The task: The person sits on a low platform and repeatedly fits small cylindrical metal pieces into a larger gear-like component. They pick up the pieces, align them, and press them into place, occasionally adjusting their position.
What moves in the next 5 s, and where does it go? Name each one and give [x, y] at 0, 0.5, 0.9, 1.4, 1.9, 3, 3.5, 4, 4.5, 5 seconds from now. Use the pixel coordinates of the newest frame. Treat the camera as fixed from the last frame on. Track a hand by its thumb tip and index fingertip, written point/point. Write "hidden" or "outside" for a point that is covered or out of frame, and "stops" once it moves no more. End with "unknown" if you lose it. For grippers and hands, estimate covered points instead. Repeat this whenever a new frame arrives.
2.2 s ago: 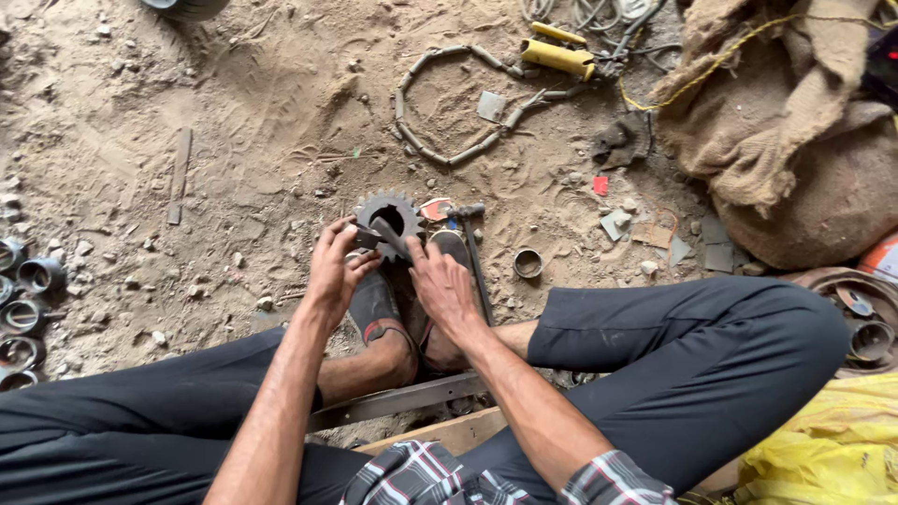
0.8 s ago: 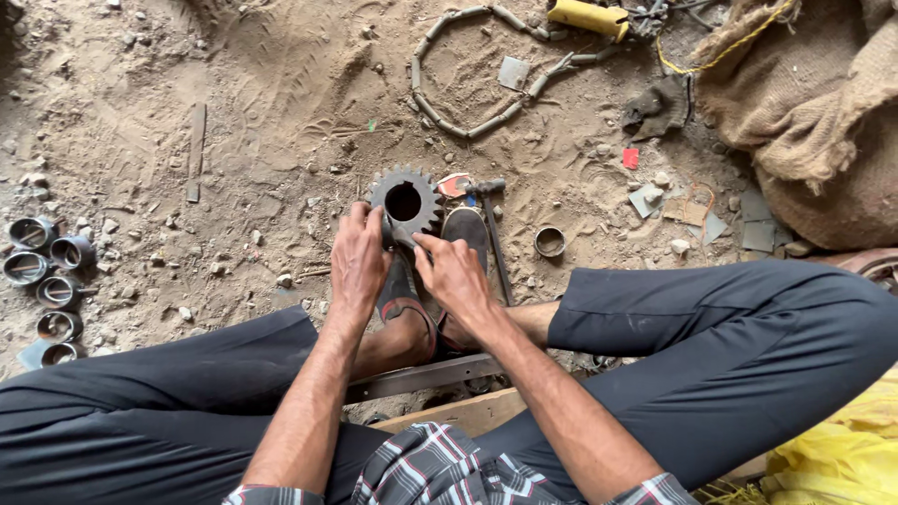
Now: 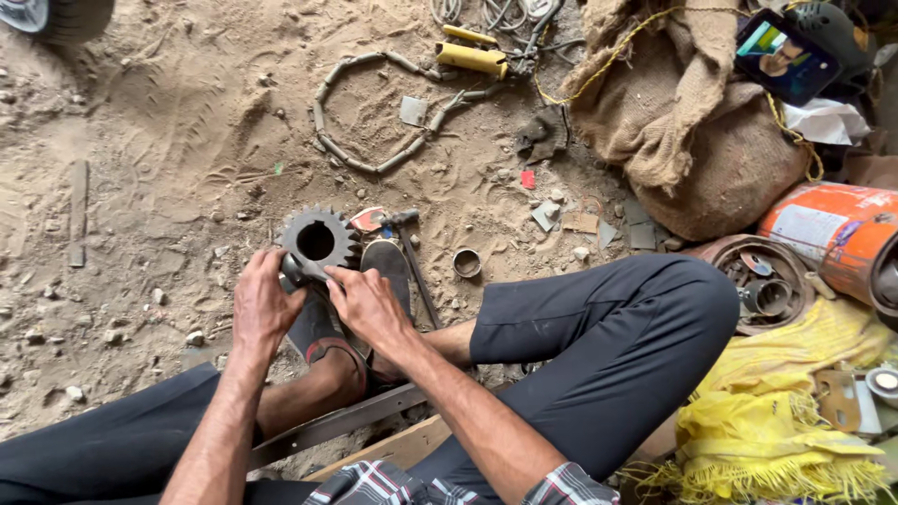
short metal pipe ring: [292, 267] [289, 267] [292, 275] [287, 278] [274, 262] [291, 272] [297, 270] [303, 270] stops
flat metal file with teal band: [320, 274] [316, 272] [302, 280] [312, 279] [328, 258] [294, 262] [299, 242] stops
left hand: [300, 290]/[282, 253] [302, 286]/[279, 248] [306, 289]/[279, 251] [311, 289]/[269, 236] [311, 268]/[259, 248] [267, 267]/[287, 248] [285, 263]/[298, 248] [304, 267]/[303, 247] [318, 272]/[307, 252] [317, 270]/[306, 249]
right hand: [330, 283]/[330, 268] [328, 283]/[327, 269] [320, 283]/[320, 268] [324, 278]/[323, 263] [341, 259]/[343, 250] [333, 257]/[334, 238] [310, 258]/[313, 255] [310, 263]/[317, 258] [319, 269]/[318, 263] [316, 263]/[315, 264]

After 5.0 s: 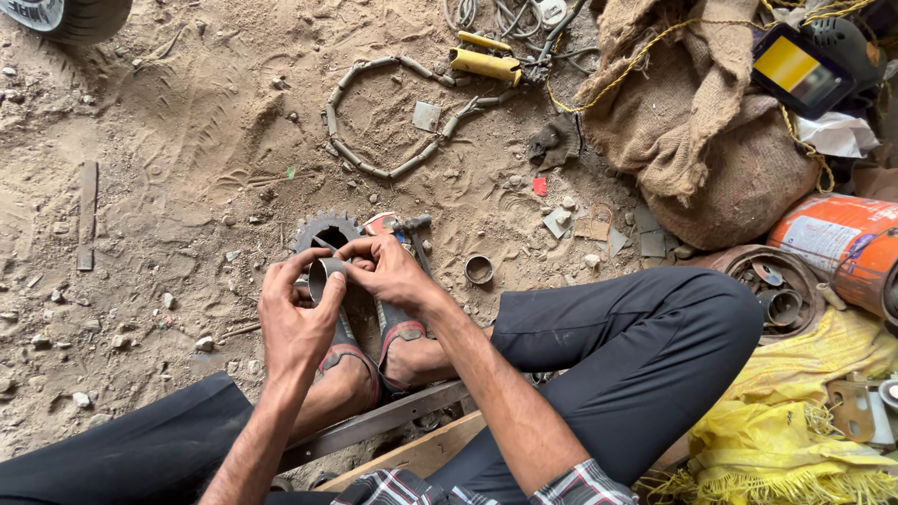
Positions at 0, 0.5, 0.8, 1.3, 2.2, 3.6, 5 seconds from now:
short metal pipe ring: [327, 279] [270, 260] [319, 270] [320, 266] [329, 261] [331, 280] [327, 279]
left hand: [339, 276]/[328, 254] [290, 266]/[269, 233] [292, 267]/[314, 242] [320, 271]/[319, 242] [332, 271]/[324, 240] [330, 268]/[344, 259] [327, 268]/[327, 260]
right hand: [335, 267]/[334, 268] [357, 234]/[357, 233] [391, 212]/[390, 177] [342, 273]/[335, 269] [344, 281]/[346, 284] [345, 290]/[340, 289] [340, 287]/[335, 292]

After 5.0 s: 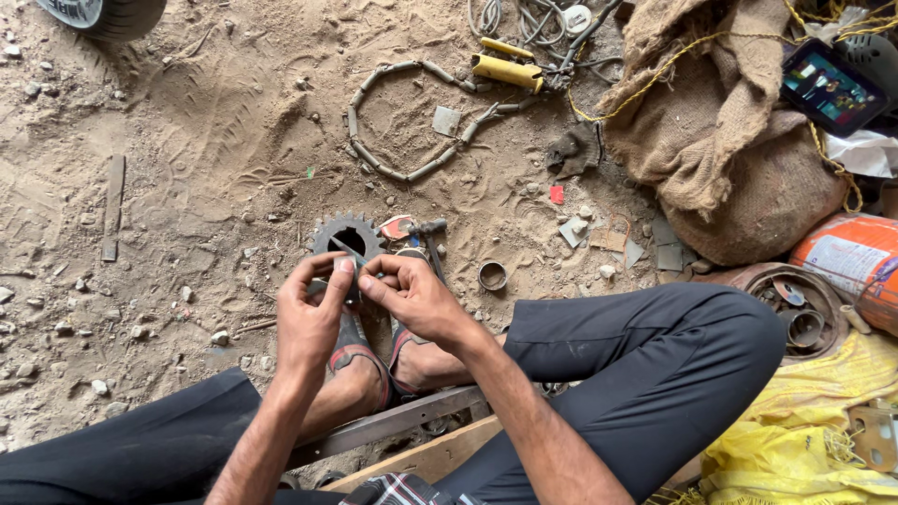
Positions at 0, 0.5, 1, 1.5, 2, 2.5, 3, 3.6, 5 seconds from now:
left hand: [349, 265]/[348, 257] [348, 265]/[342, 253] [352, 266]/[346, 258] [367, 273]/[340, 256] [322, 263]/[339, 260] [328, 265]/[339, 241] [345, 271]/[341, 237] [332, 268]/[346, 248] [344, 268]/[343, 249]
right hand: [361, 285]/[355, 289] [365, 281]/[361, 283] [367, 280]/[365, 284] [375, 283]/[379, 275] [438, 225]/[433, 230] [442, 229]/[417, 218] [394, 265]/[373, 261] [355, 298]/[351, 292] [359, 283]/[359, 277]

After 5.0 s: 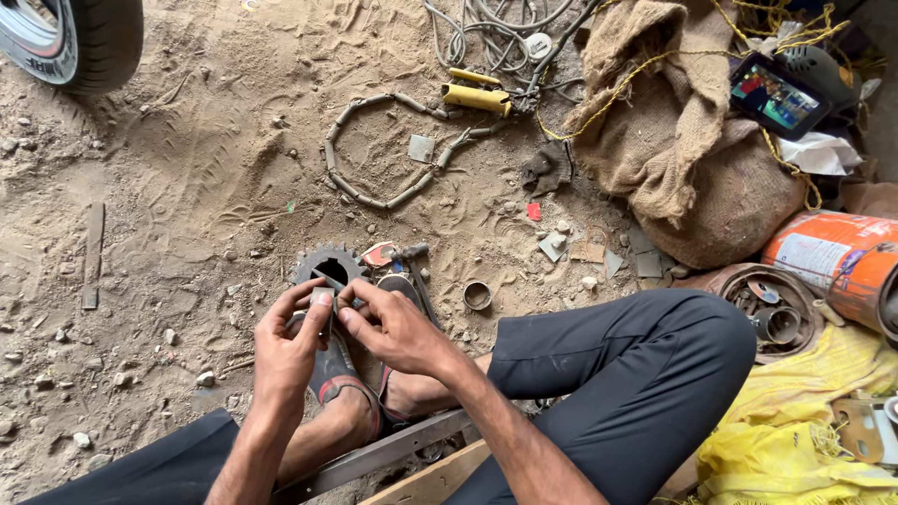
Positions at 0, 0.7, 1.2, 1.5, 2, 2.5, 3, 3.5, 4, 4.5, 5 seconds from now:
short metal pipe ring: [323, 306] [339, 300] [345, 305] [344, 305] [343, 311] [336, 316] [335, 316] [337, 305] [332, 298] [351, 303] [356, 313]
left hand: [326, 301]/[325, 282] [348, 318]/[338, 278] [352, 325]/[339, 282] [346, 315]/[339, 281] [337, 308]/[341, 290] [319, 300]/[338, 296] [316, 300]/[339, 296] [314, 305]/[337, 287] [316, 306]/[319, 275] [354, 316]/[342, 278] [366, 326]/[350, 287]
right hand: [341, 315]/[342, 309] [346, 309]/[349, 293] [358, 293]/[360, 284] [357, 293]/[357, 288] [355, 296]/[355, 289] [352, 301]/[354, 296] [354, 301]/[355, 299] [363, 280]/[352, 281] [360, 291]/[352, 284] [361, 293]/[363, 286] [357, 299]/[364, 289]

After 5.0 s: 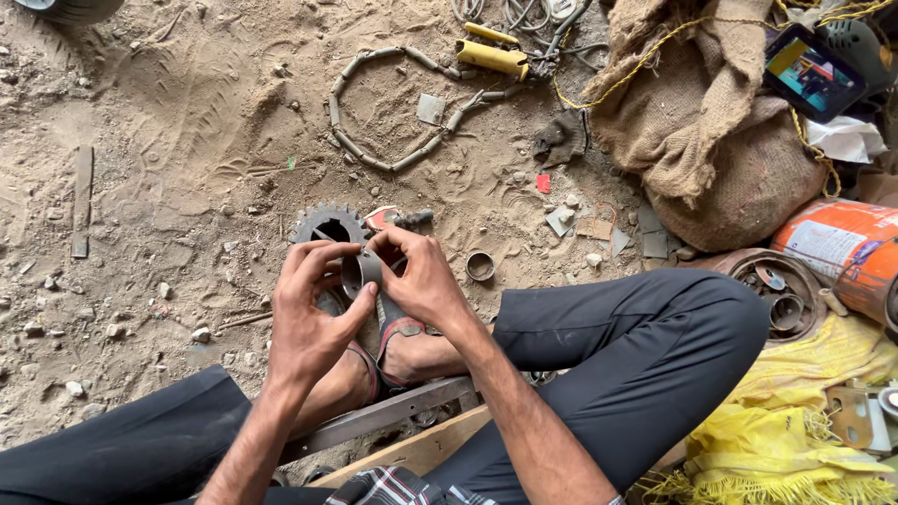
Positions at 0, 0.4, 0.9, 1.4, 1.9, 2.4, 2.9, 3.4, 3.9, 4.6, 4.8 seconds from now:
short metal pipe ring: [362, 274] [364, 274] [304, 246] [328, 255] [369, 257] [364, 263] [314, 265] [318, 271] [312, 268] [319, 252] [321, 251]
flat metal file with teal band: [326, 236] [326, 236] [326, 236] [326, 236] [326, 236] [326, 236] [334, 284] [334, 271] [345, 273] [289, 306] [294, 298]
left hand: [372, 287]/[358, 246] [375, 289]/[357, 250] [279, 249]/[283, 216] [318, 270]/[315, 226] [372, 286]/[351, 242] [379, 289]/[357, 239] [321, 288]/[306, 241] [328, 288]/[305, 248] [327, 289]/[300, 252] [343, 265]/[303, 238] [348, 265]/[310, 239]
right hand: [363, 260]/[370, 250] [364, 256]/[370, 248] [431, 196]/[427, 203] [366, 241]/[362, 222] [364, 249]/[369, 243] [369, 250]/[367, 242] [343, 294]/[361, 252] [362, 272]/[357, 248] [361, 262]/[362, 254] [345, 299]/[328, 275] [345, 298]/[334, 273]

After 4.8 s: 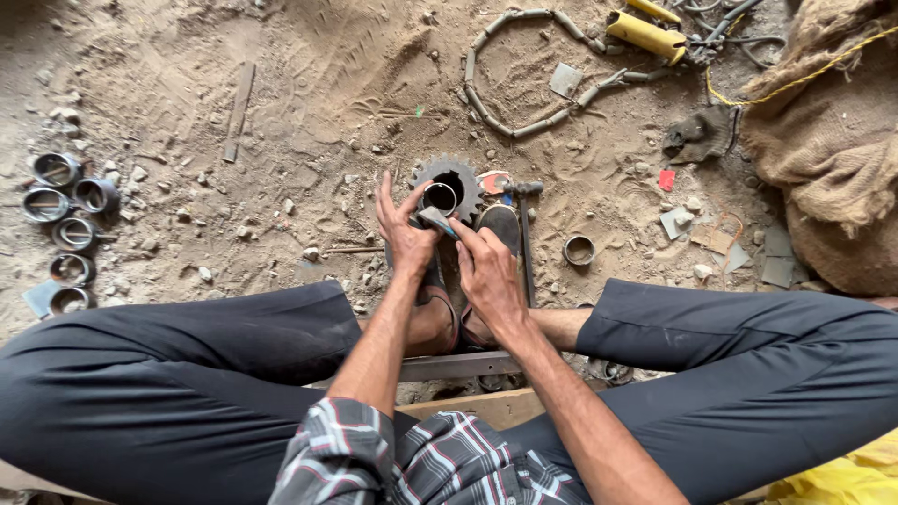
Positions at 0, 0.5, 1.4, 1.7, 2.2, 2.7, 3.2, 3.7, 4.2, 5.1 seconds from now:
short metal pipe ring: [438, 201] [441, 199] [438, 196] [445, 196] [440, 202] [390, 144] [483, 232] [492, 226] [475, 223] [497, 232]
flat metal file with teal band: [442, 224] [447, 224] [447, 220] [448, 220] [472, 214] [472, 213] [498, 191] [485, 192] stops
left hand: [459, 219]/[431, 187] [465, 215]/[433, 189] [460, 212]/[429, 186] [451, 207]/[427, 183] [458, 218]/[432, 190] [414, 151]/[368, 144] [486, 236]/[485, 220] [500, 240]/[488, 207] [473, 225]/[474, 214] [513, 246]/[495, 208]
right hand: [460, 246]/[455, 220] [462, 250]/[456, 220] [467, 247]/[456, 218] [453, 252]/[446, 221] [472, 237]/[476, 206] [472, 244]/[482, 215] [520, 227]/[512, 212] [499, 223]/[498, 221] [495, 230]/[492, 227] [501, 221]/[506, 219]

